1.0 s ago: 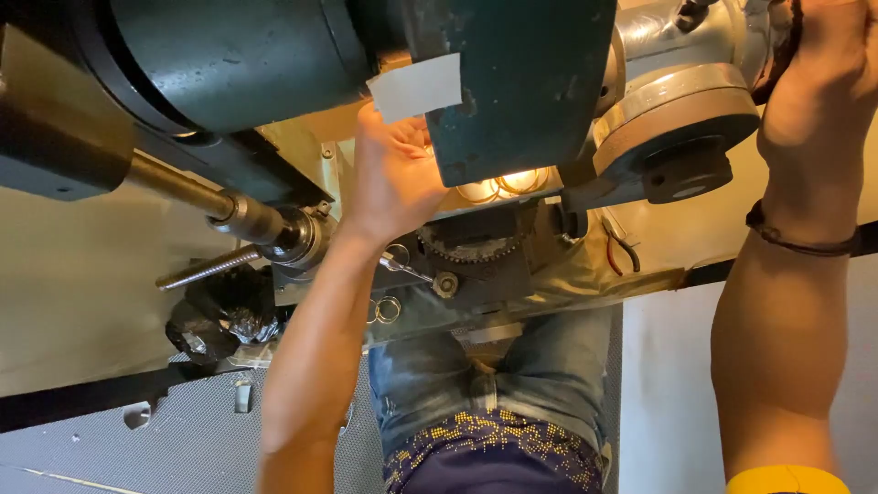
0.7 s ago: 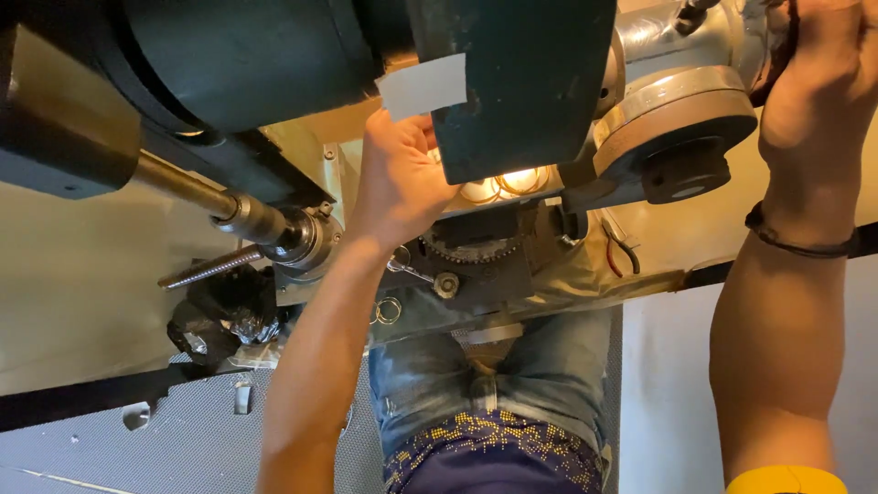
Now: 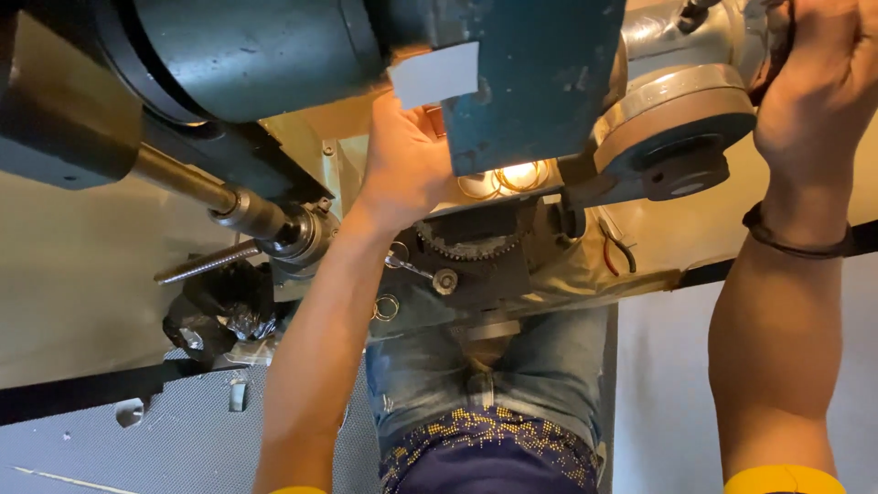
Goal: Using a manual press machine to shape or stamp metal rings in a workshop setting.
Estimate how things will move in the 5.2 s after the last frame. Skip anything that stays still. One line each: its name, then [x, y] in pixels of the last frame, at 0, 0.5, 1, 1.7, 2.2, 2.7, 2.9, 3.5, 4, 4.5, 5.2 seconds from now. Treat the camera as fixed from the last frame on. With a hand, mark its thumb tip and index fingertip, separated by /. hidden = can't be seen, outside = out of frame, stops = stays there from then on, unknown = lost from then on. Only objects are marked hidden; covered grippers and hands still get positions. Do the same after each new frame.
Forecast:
left hand: [507, 120]/[501, 81] [503, 137]/[504, 125] [498, 131]/[503, 114] [499, 133]/[496, 90] [498, 131]/[500, 116] [493, 139]/[493, 120] [504, 138]/[489, 84] [507, 135]/[492, 82] [437, 129]/[423, 142] [452, 180]/[451, 164] [463, 119]/[473, 116]
right hand: outside/[785, 63] outside/[815, 62] outside/[816, 60] outside/[788, 61] outside/[791, 59] outside/[783, 61] outside/[802, 68] outside/[797, 64] outside/[785, 66] outside/[805, 51] outside/[778, 51]

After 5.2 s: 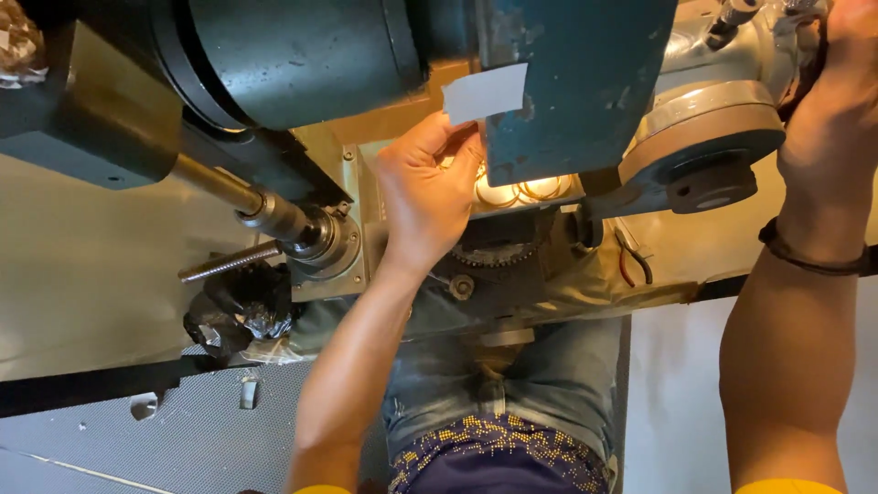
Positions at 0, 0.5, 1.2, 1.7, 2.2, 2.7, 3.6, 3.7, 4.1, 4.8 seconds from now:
left hand: [485, 131]/[495, 128] [479, 131]/[487, 110] [453, 104]/[452, 136] [520, 126]/[529, 101] [518, 127]/[529, 111] [532, 157]/[527, 138] [530, 158]/[515, 137] [535, 161]/[520, 117] [523, 135]/[519, 99] [517, 150]/[506, 104]
right hand: [854, 7]/[804, 68] [828, 25]/[803, 39] [824, 34]/[799, 36] [864, 10]/[819, 57] outside/[831, 74] outside/[834, 66] outside/[834, 68] outside/[830, 75] [864, 20]/[826, 78] [860, 59]/[804, 5]

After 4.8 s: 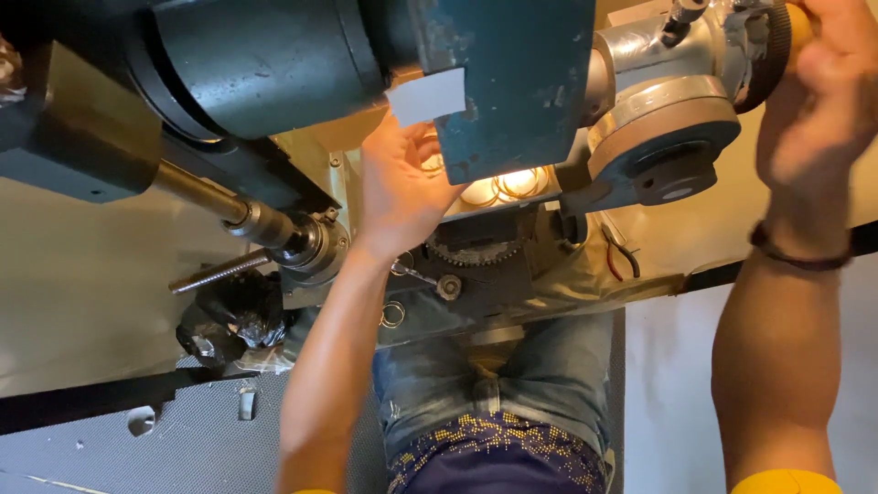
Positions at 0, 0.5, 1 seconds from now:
left hand: [488, 151]/[476, 107] [452, 131]/[440, 170] [494, 173]/[484, 103]
right hand: [807, 52]/[755, 2] [798, 21]/[745, 43] [810, 39]/[793, 75]

